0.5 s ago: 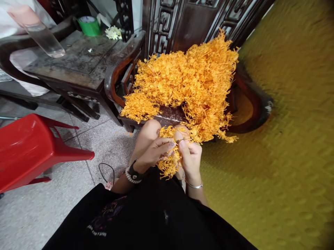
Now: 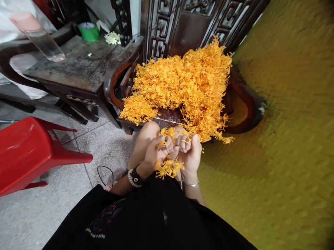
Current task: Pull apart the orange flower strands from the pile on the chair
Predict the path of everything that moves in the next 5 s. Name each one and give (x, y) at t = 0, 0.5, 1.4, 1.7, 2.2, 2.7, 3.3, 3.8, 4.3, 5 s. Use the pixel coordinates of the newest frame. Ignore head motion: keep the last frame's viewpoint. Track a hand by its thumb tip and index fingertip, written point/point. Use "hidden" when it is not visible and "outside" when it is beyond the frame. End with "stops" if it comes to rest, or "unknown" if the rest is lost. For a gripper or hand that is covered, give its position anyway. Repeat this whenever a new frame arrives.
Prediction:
orange flower strand with long stem: (169, 164) (171, 150) (180, 150) (186, 149) (173, 159) (166, 160) (168, 161) (179, 159) (174, 153) (175, 163)
left hand: (166, 132)/(162, 146) (164, 144)/(159, 144) (174, 137)/(172, 148) (183, 145)/(181, 149) (176, 148)/(173, 154) (165, 134)/(162, 146) (164, 141)/(159, 148) (159, 135)/(152, 148) (155, 133)/(153, 147) (168, 148)/(158, 154)
right hand: (197, 133)/(190, 152) (187, 131)/(178, 144) (195, 126)/(183, 137) (202, 119)/(184, 127) (182, 141)/(167, 135) (159, 153)/(171, 157) (161, 147)/(165, 151) (177, 144)/(181, 150) (179, 140)/(181, 147) (174, 152)/(170, 155)

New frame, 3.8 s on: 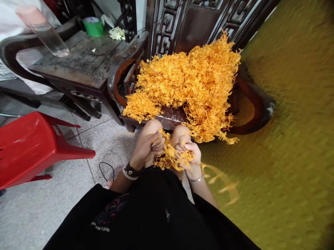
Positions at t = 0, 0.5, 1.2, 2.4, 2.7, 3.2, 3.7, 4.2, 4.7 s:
orange flower strand with long stem: (182, 158) (177, 152) (178, 162) (174, 162) (183, 164) (177, 157) (176, 155) (175, 155) (170, 152)
small bunch of orange flower sprigs: hidden hidden hidden hidden (156, 141) (160, 147) (159, 151) hidden hidden
left hand: (162, 133)/(155, 146) (158, 131)/(156, 146) (171, 146)/(160, 153) unknown
right hand: (180, 143)/(183, 149) (183, 139)/(184, 146) (177, 151)/(173, 154) (178, 147)/(178, 156) (183, 144)/(183, 154) (181, 146)/(185, 154) (180, 147)/(186, 155) (174, 146)/(178, 147) (168, 149)/(171, 141)

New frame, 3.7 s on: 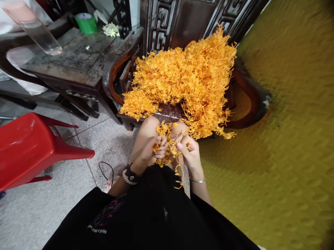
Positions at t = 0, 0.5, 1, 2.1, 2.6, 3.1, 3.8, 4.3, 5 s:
orange flower strand with long stem: (174, 151) (173, 150) (168, 147) (168, 145) (167, 147) (169, 164) (167, 146) stops
left hand: (167, 140)/(162, 144) (169, 140)/(167, 144) (164, 140)/(164, 143) (162, 138)/(164, 141) (164, 140)/(162, 146) (159, 138)/(157, 149) (170, 147)/(169, 148) (169, 150)/(176, 142) (163, 141)/(164, 148)
right hand: (177, 142)/(183, 150) (171, 142)/(176, 143) (166, 144)/(169, 137) (171, 135)/(174, 138) (163, 138)/(167, 141) (175, 137)/(177, 147) (195, 131)/(176, 132) (171, 143)/(175, 128) (173, 138)/(171, 148)

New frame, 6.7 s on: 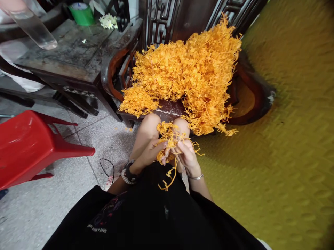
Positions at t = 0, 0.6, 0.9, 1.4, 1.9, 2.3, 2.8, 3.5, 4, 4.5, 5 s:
orange flower strand with long stem: (174, 144) (175, 146) (174, 151) (190, 146) (187, 138) (187, 134) (187, 135) (227, 147) (248, 162) (252, 155) hidden
orange flower strand: (165, 130) (165, 130) (165, 130) (165, 130) (165, 130) (165, 130) (165, 130) (165, 130) (163, 144) (149, 127) (148, 134)
small bunch of orange flower sprigs: hidden hidden hidden (142, 132) (134, 87) hidden hidden hidden hidden hidden hidden
right hand: (179, 141)/(181, 155) (169, 142)/(176, 156) (178, 138)/(182, 156) (201, 126)/(194, 147) (204, 113)/(195, 128) (213, 109)/(202, 105) (188, 116)/(187, 110) (266, 126)/(240, 129) (333, 137)/(287, 137) outside/(284, 163) (182, 137)/(188, 144)

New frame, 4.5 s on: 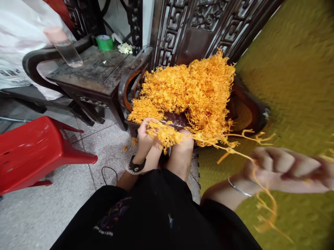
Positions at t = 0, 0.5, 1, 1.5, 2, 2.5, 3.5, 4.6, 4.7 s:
orange flower strand: (164, 135) (156, 143) (169, 154) (172, 152) (170, 161) (169, 162) (167, 168) (171, 153) (172, 152)
left hand: (158, 127)/(158, 124) (144, 148)/(143, 139) (182, 132)/(179, 131) (180, 137)/(182, 133) (175, 138)/(174, 146) (168, 132)/(164, 142) (167, 138)/(161, 150) (171, 137)/(168, 145) (172, 138)/(171, 146)
right hand: outside/(281, 171) (187, 147)/(193, 154) (180, 153)/(185, 158) (182, 141)/(185, 134) (177, 145)/(182, 154) (185, 143)/(187, 154) (183, 146)/(185, 158) (174, 145)/(176, 146) (167, 149)/(171, 145)

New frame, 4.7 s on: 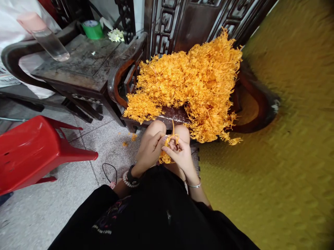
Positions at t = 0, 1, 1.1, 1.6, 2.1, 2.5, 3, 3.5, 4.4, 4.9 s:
orange flower strand: (168, 151) (163, 148) (163, 149) (175, 164) (175, 151) (181, 147) (170, 151) (167, 163) (179, 173) (170, 162)
left hand: (166, 137)/(166, 145) (163, 136)/(161, 138) (162, 134)/(160, 137) (157, 133)/(152, 144) (160, 131)/(156, 143) (163, 135)/(167, 132) (168, 139)/(170, 141) (166, 137)/(168, 146) (170, 141)/(165, 152) (150, 134)/(152, 151)
right hand: (162, 149)/(166, 144) (163, 142)/(159, 138) (163, 140)/(161, 143) (189, 133)/(189, 148) (192, 132)/(193, 136) (184, 139)/(201, 144) (166, 144)/(169, 144) (165, 149)/(169, 152) (178, 152)/(176, 158) (174, 146)/(175, 151)

